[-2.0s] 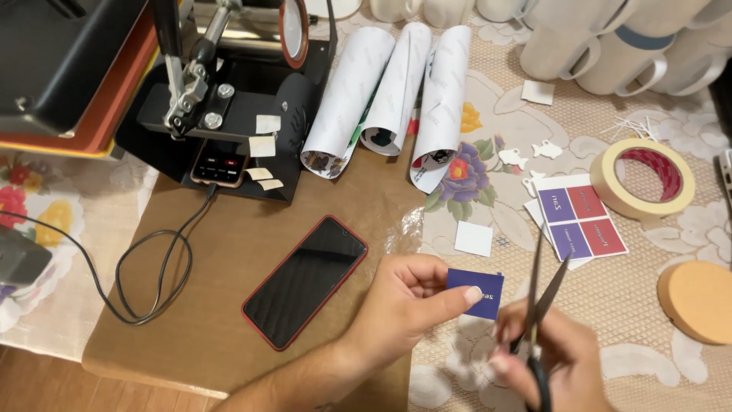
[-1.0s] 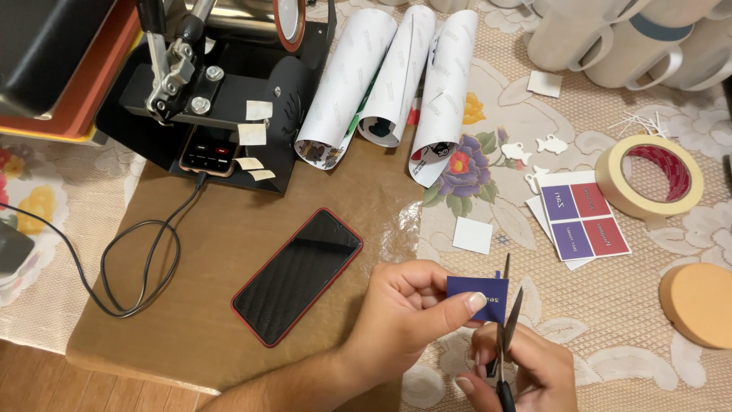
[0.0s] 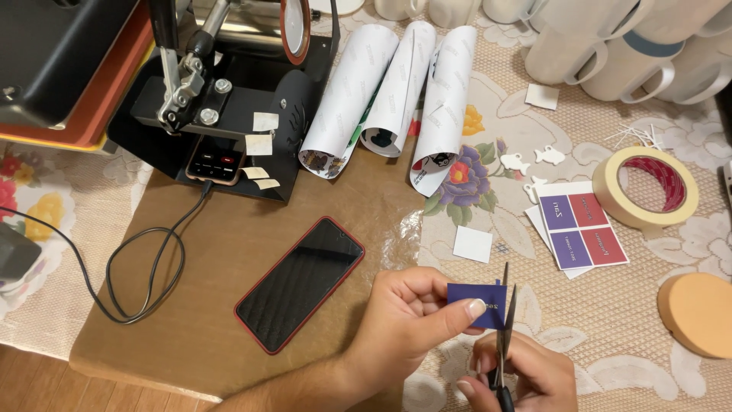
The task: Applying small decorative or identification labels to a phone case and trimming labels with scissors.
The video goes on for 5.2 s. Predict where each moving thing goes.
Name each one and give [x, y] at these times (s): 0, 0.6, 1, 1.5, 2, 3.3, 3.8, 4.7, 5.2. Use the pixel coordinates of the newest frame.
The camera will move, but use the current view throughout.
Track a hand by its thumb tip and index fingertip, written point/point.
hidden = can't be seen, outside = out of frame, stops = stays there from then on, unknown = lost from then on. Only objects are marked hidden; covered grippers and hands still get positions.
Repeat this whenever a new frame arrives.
black-handled scissors: [502, 348] [503, 341] [503, 341] [503, 342] [604, 345] hidden [483, 356] [515, 330] [508, 395]
purple square label: [476, 306] [476, 305] [476, 306] [478, 304] [419, 351] outside stops
piece of masking tape: [268, 183] [268, 183] [268, 183] [268, 183] [268, 183] [262, 183] [394, 348] [443, 361] [448, 347]
left hand: [477, 307]/[469, 308] [478, 307]/[470, 307] [479, 306]/[469, 307] [479, 307]/[470, 308] [412, 341]/[398, 345] [257, 186]/[256, 188] [384, 335]/[381, 338] [434, 369]/[421, 364] [440, 347]/[433, 339]
right hand: [453, 375]/[487, 378] [456, 370]/[486, 380] [455, 367]/[487, 380] [457, 365]/[487, 378] [571, 386]/[589, 341] unknown

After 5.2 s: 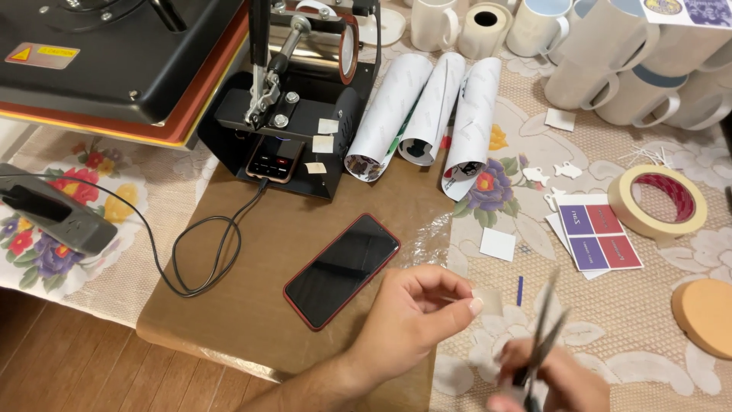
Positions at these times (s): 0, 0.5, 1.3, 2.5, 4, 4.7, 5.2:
black-handled scissors: [535, 358] [503, 360] [499, 352] [511, 341] [576, 317] stops
purple square label: [434, 289] [434, 289] [434, 289] [434, 289] [434, 289] [434, 289] [399, 291]
piece of masking tape: [488, 302] [497, 310] [491, 299] [444, 245] [443, 260] hidden hidden
left hand: [480, 304]/[473, 300] [491, 313]/[482, 307] [485, 302]/[478, 301] [459, 285]/[454, 243] [433, 302]/[442, 258] [403, 310]/[410, 265] [400, 333]/[392, 283]
right hand: [490, 385]/[503, 365] [463, 408]/[483, 394] [459, 398]/[481, 383] [514, 344]/[525, 343] [505, 340]/[505, 318] [437, 312]/[437, 263] [428, 310]/[421, 254]

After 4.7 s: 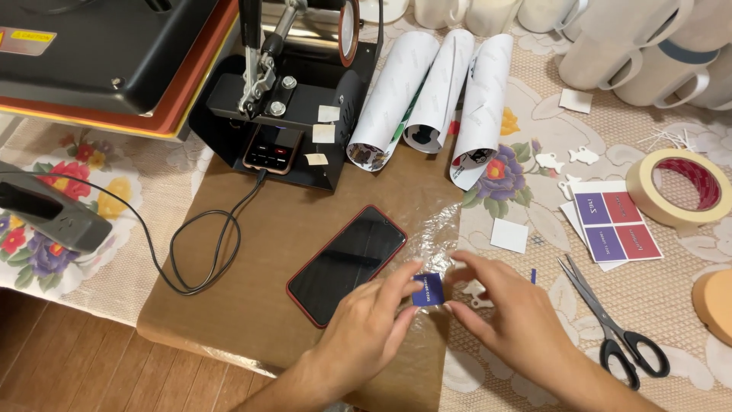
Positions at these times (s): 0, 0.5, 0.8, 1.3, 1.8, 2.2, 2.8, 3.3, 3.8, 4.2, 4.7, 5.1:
purple square label: [427, 290] [418, 298] [414, 312] [415, 322] [429, 352] [450, 318] [453, 302] [457, 305] [458, 310] [455, 306] stops
piece of masking tape: hidden hidden hidden hidden [410, 290] [396, 240] [421, 225] [428, 230] [433, 237] [431, 238] [434, 238] [427, 230]
small masking tape offcut: hidden hidden hidden hidden [444, 281] [487, 264] [474, 294] stops
left hand: [413, 308]/[420, 262] [410, 330]/[401, 280] [414, 332]/[406, 285] [420, 334]/[412, 279] [422, 329]/[403, 291] [427, 313]/[397, 248] [455, 299]/[421, 233] [459, 304]/[426, 239] [462, 309]/[431, 245] [459, 305]/[433, 245] [459, 302]/[436, 246] [454, 296]/[430, 238]
right hand: [448, 309]/[448, 258] [438, 305]/[429, 247] [428, 318]/[429, 250] [436, 319]/[445, 261] [447, 333]/[443, 288] [472, 317]/[481, 274] [481, 307]/[476, 308] [482, 302]/[479, 305] [476, 303]/[480, 306] [476, 306]/[476, 302] [467, 306]/[469, 312] [474, 318]/[480, 310]

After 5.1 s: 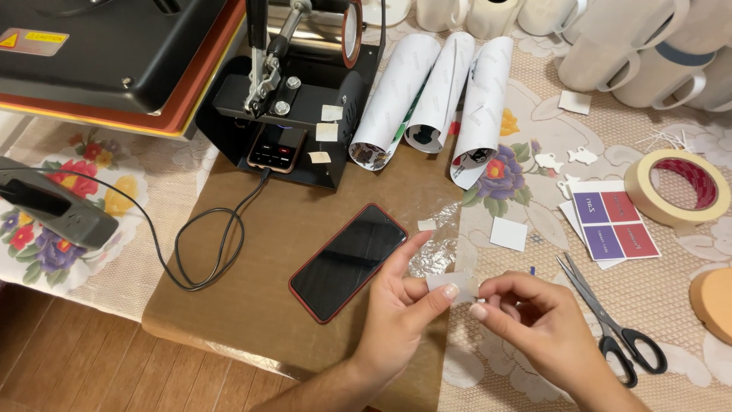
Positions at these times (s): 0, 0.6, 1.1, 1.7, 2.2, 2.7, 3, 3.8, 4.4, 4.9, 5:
purple square label: [450, 287] [455, 314] [464, 298] [466, 285] [467, 284] [468, 285] [468, 284] [466, 282] [454, 274] [465, 287] [468, 289]
thin purple paper strip: [532, 272] [532, 272] [532, 272] [536, 281] [507, 286] [496, 280] [494, 280] [493, 279] [507, 267] [485, 272] [485, 272]
piece of masking tape: [427, 225] [448, 245] [459, 225] [464, 220] [464, 218] [466, 218] [465, 218] [464, 217] [452, 214] [450, 218] [454, 221]
small masking tape offcut: [469, 288] [473, 323] hidden hidden [488, 288] hidden hidden hidden hidden hidden hidden
left hand: [452, 289]/[430, 234] [460, 306]/[446, 252] [474, 294]/[455, 233] [478, 279]/[462, 227] [478, 277]/[461, 225] [478, 279]/[462, 225] [477, 277]/[463, 225] [474, 278]/[462, 224] [472, 271]/[453, 222] [470, 275]/[451, 225] [471, 276]/[454, 228]
right hand: [472, 313]/[478, 304] [481, 318]/[483, 308] [549, 300]/[545, 282] [526, 284]/[531, 287] [505, 298]/[510, 292] [491, 288]/[498, 292] [489, 288]/[500, 294] [489, 287]/[501, 290] [510, 272]/[498, 264] [495, 288]/[499, 253] [494, 288]/[506, 254]

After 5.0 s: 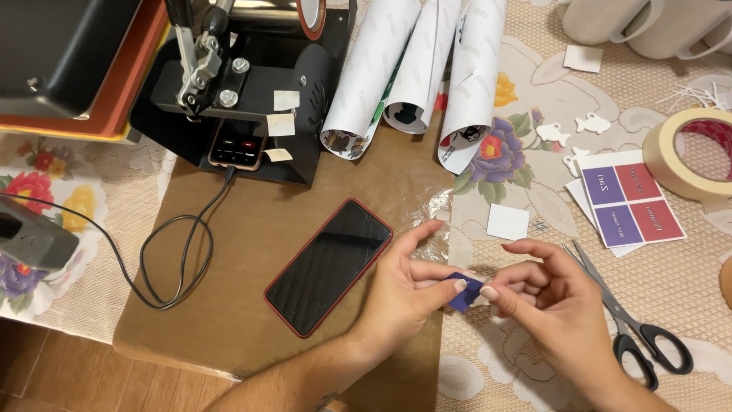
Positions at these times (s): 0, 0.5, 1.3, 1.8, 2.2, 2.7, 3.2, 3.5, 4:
purple square label: [463, 291] [468, 297] [464, 302] [396, 323] stops
thin purple paper strip: [477, 284] [474, 282] [478, 277] [431, 309] [407, 309] [401, 308] [403, 308] [402, 304] [402, 297]
piece of masking tape: [441, 216] [446, 219] [447, 222] [358, 231] [388, 232] [374, 228] [370, 228] stops
small masking tape offcut: hidden hidden [481, 291] [402, 303] stops
left hand: [464, 283]/[443, 223] [465, 286]/[445, 227] [459, 286]/[444, 228] [380, 294]/[357, 240] [393, 306]/[394, 237] [379, 302]/[372, 225] [386, 305]/[370, 232] [386, 301]/[365, 228] [381, 298]/[367, 231]
right hand: [491, 293]/[504, 251] [486, 286]/[510, 254] [491, 287]/[504, 260] [446, 318]/[455, 305] [414, 318]/[429, 308] [418, 314]/[419, 319] [415, 308]/[425, 319] [414, 306]/[422, 319] [414, 294]/[427, 305]

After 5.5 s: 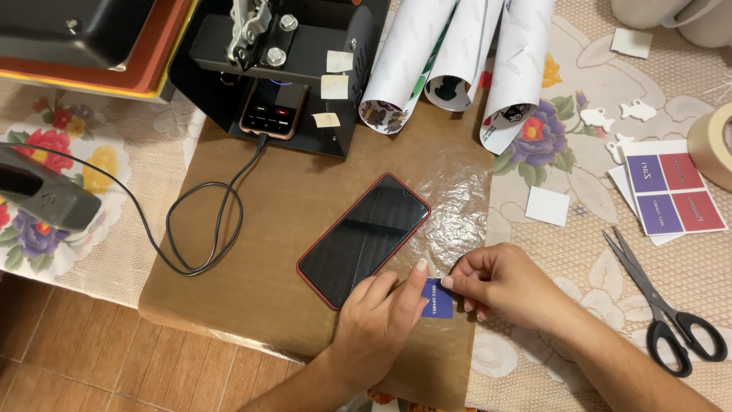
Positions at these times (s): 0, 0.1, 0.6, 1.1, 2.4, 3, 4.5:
piece of masking tape: [423, 263] [420, 261] [445, 302] [441, 277] [438, 266] stops
left hand: [429, 291]/[420, 267] [429, 290]/[418, 266] [433, 315]/[429, 299] [419, 299]/[434, 274] [429, 296]/[429, 266] [429, 296]/[430, 267] [423, 302]/[427, 265]

